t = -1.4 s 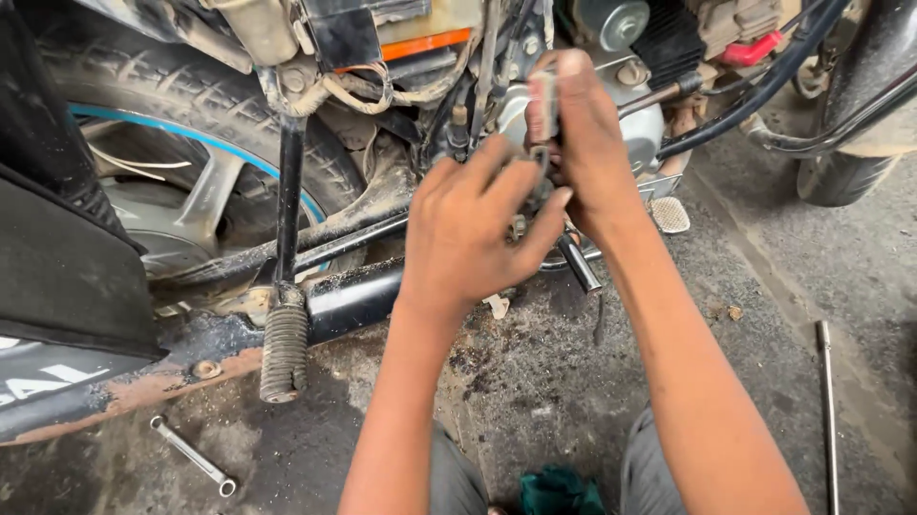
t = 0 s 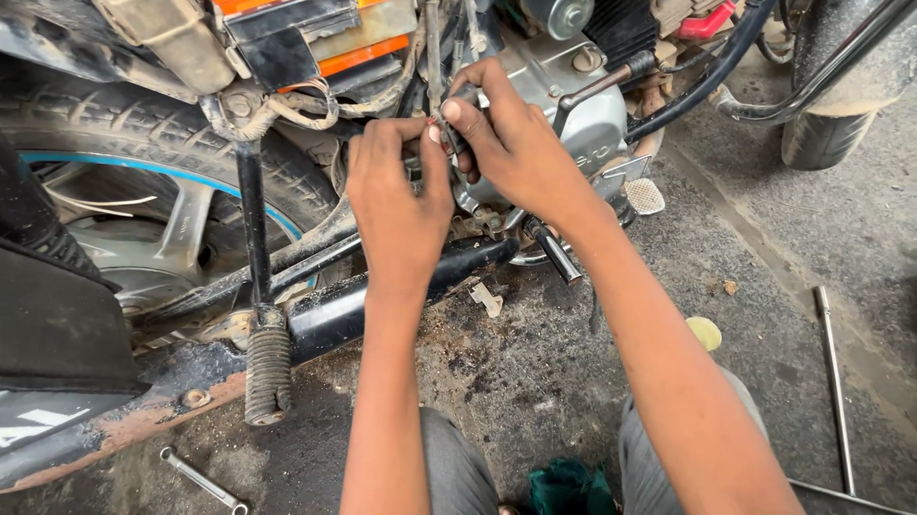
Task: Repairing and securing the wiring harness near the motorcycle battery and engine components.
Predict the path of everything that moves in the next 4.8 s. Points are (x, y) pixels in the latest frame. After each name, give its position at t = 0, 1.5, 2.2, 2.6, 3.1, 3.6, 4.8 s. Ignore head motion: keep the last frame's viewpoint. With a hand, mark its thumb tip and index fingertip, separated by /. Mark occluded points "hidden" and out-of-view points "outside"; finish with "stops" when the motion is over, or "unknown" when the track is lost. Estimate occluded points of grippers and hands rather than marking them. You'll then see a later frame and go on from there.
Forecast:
grey and black fuse holder with red fuses: (456, 149) (454, 144) (463, 131) (458, 136) (470, 134) (463, 147) (509, 143)
grey-sleeved wire with red tip: (474, 36) (463, 26) (487, 20) (487, 25) (487, 31) hidden (467, 35)
left hand: (435, 133)/(424, 133) (464, 131)/(460, 142) (487, 117)/(475, 143) (477, 121)/(474, 138) (473, 142)/(468, 140) (477, 136)/(474, 160) (497, 89)/(522, 96)
right hand: (446, 107)/(458, 98) (451, 74)/(465, 91) (474, 53)/(477, 88) (466, 51)/(473, 93) (478, 84)/(481, 92) (456, 76)/(478, 98) (520, 148)/(535, 148)

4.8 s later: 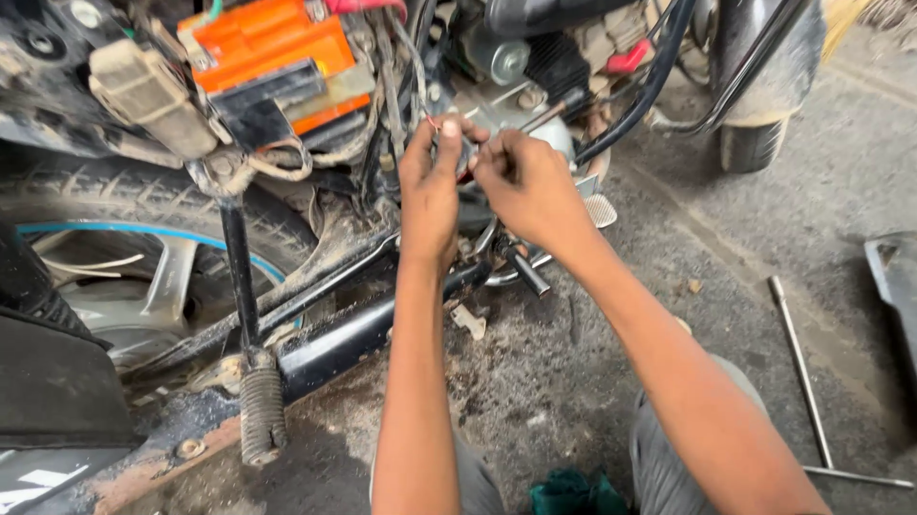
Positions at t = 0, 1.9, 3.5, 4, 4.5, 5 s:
grey and black fuse holder with red fuses: (466, 164) hidden (372, 152) (436, 138) (436, 138) (433, 172)
flat metal cutting blade: hidden outside hidden hidden hidden (485, 197)
thin dark-handled metal tool: hidden outside outside (798, 485) stops
left hand: (450, 122)/(472, 126) (398, 195)/(402, 214) (437, 206)/(395, 152) unknown
right hand: (476, 168)/(489, 168) outside outside (790, 423)/(779, 421) (801, 344)/(796, 334) (476, 201)/(490, 178)

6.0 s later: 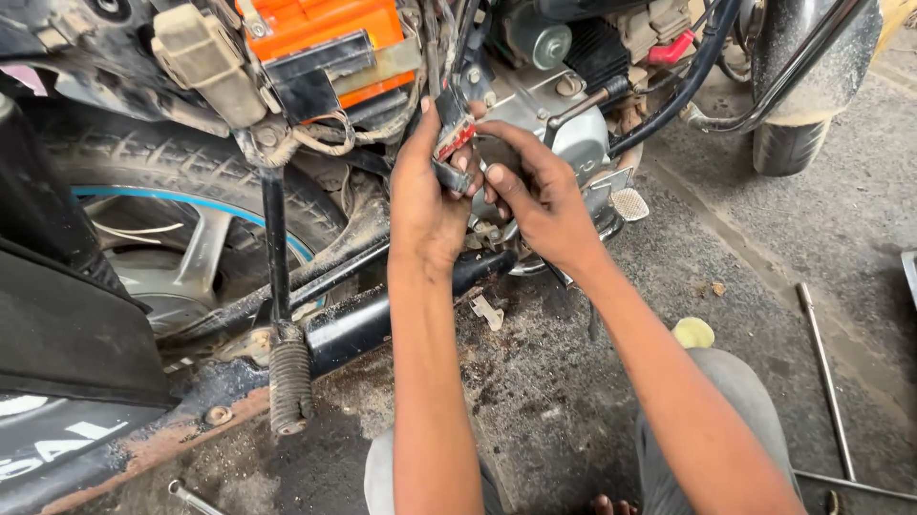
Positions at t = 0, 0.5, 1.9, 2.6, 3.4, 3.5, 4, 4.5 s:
grey and black fuse holder with red fuses: (454, 137) (437, 112) (431, 49) (441, 56) (436, 68) (434, 71) (441, 68) (456, 55)
flat metal cutting blade: (496, 154) (487, 135) (474, 82) (497, 78) (502, 86) (498, 90) (502, 85) (510, 86)
left hand: (423, 102)/(475, 105) (393, 102)/(446, 64) (428, 54)/(452, 37) (474, 71)/(462, 29) (497, 101)/(472, 43) (498, 100)/(468, 40) (501, 100)/(438, 35) (499, 94)/(449, 29)
right hand: (488, 172)/(481, 127) (473, 148)/(489, 64) (475, 116)/(490, 45) (491, 117)/(506, 37) (490, 141)/(495, 50) (490, 140)/(493, 54) (495, 138)/(498, 63) (494, 131)/(507, 57)

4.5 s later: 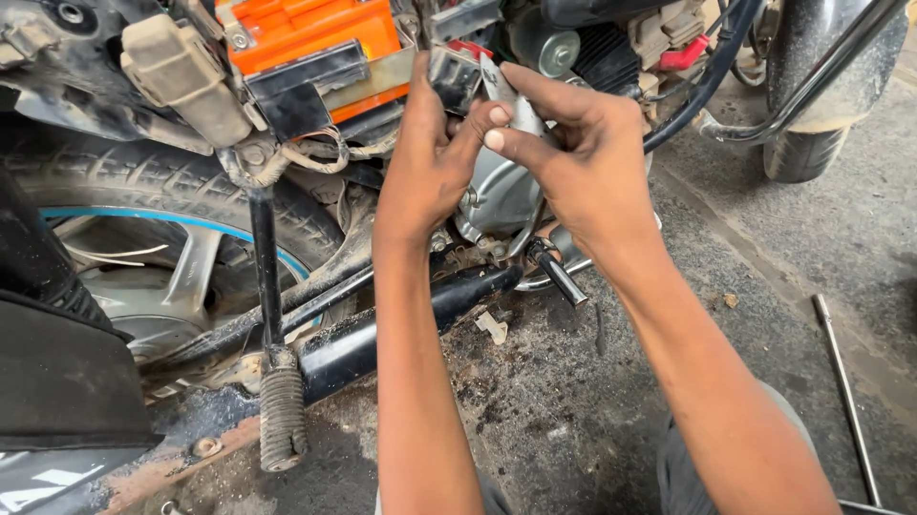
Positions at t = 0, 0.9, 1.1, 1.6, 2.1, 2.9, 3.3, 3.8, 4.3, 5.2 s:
grey and black fuse holder with red fuses: (457, 66) (476, 64) (491, 80) (515, 92) (532, 100) (452, 173) (428, 172) (429, 162) (444, 175) (453, 170)
flat metal cutting blade: (506, 97) (515, 82) (590, 68) (553, 84) (572, 107) (514, 234) (488, 150) (485, 150) (487, 150) (497, 134)
left hand: (496, 105)/(445, 43) (450, 75)/(467, 91) (458, 74)/(472, 102) (503, 85)/(485, 90) (523, 100)/(493, 99) (443, 217)/(421, 167) (411, 191)/(372, 192) (430, 183)/(439, 191) (464, 183)/(467, 188) (468, 178)/(446, 126)
right hand: (492, 141)/(502, 68) (503, 118)/(516, 65) (519, 105)/(527, 89) (522, 114)/(541, 97) (544, 119)/(555, 114) (475, 140)/(469, 157) (447, 177)/(450, 156) (447, 165)/(452, 147) (456, 146)/(451, 170) (454, 143)/(460, 164)

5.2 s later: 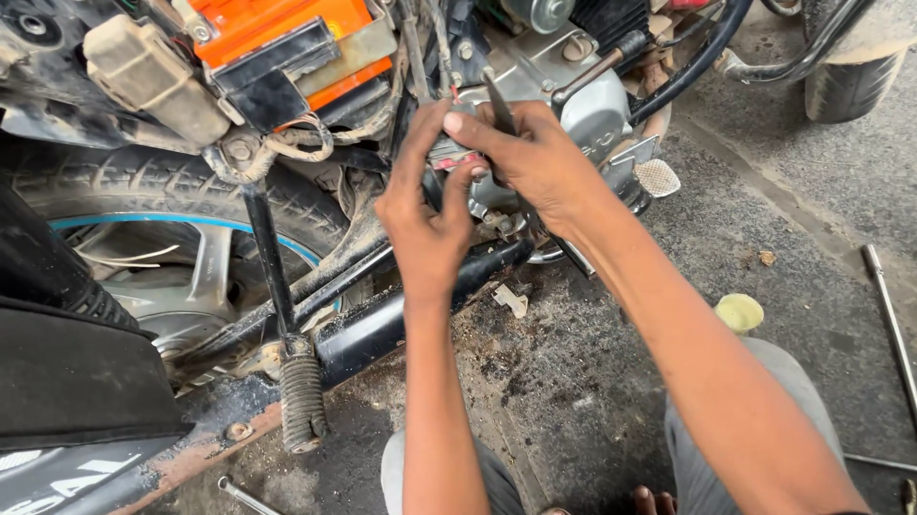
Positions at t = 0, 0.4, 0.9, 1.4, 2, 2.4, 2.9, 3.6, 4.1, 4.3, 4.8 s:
grey and black fuse holder with red fuses: (454, 153) (443, 137) (438, 150) (448, 148) (456, 131) (429, 155) (448, 157) (492, 142) (471, 131) (474, 131) (499, 120)
flat metal cutting blade: (500, 109) (505, 113) (489, 115) (493, 107) (524, 113) (482, 114) (505, 120) (563, 148) (554, 155) (515, 161) (532, 158)
grey-sleeved wire with red tip: (444, 60) (444, 60) (467, 54) (470, 47) (495, 43) (458, 60) (474, 67) (498, 36) stops
left hand: (472, 160)/(443, 105) (482, 159)/(437, 140) (459, 158)/(471, 167) (470, 160)/(491, 175) (471, 144)/(491, 158) (457, 149)/(481, 165) (480, 162)/(496, 171) (522, 178)/(532, 186) (480, 163)/(438, 122) (505, 164)/(449, 102) (480, 154)/(474, 90)
right hand: (453, 123)/(462, 144) (456, 117)/(454, 136) (456, 109)/(453, 143) (460, 100)/(455, 133) (486, 94)/(477, 138) (454, 101)/(459, 142) (468, 123)/(472, 161) (523, 144)/(509, 169) (542, 172)/(536, 162) (523, 177)/(515, 168) (512, 167)/(511, 93)

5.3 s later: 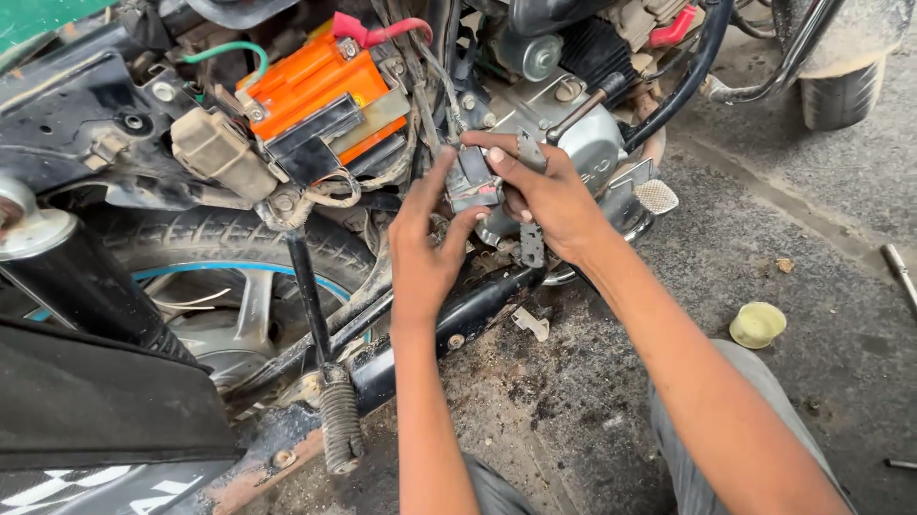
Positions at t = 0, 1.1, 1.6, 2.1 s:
grey and black fuse holder with red fuses: (473, 179) (451, 104) (410, 87) (399, 71)
flat metal cutting blade: (532, 193) hidden (455, 69) (439, 84)
left hand: (483, 215)/(443, 148) (458, 179)/(400, 130) (441, 183)/(389, 123) (456, 183)/(430, 143)
right hand: (488, 161)/(467, 141) (443, 106)/(463, 101) (405, 60)/(419, 71) (409, 90)/(412, 63)

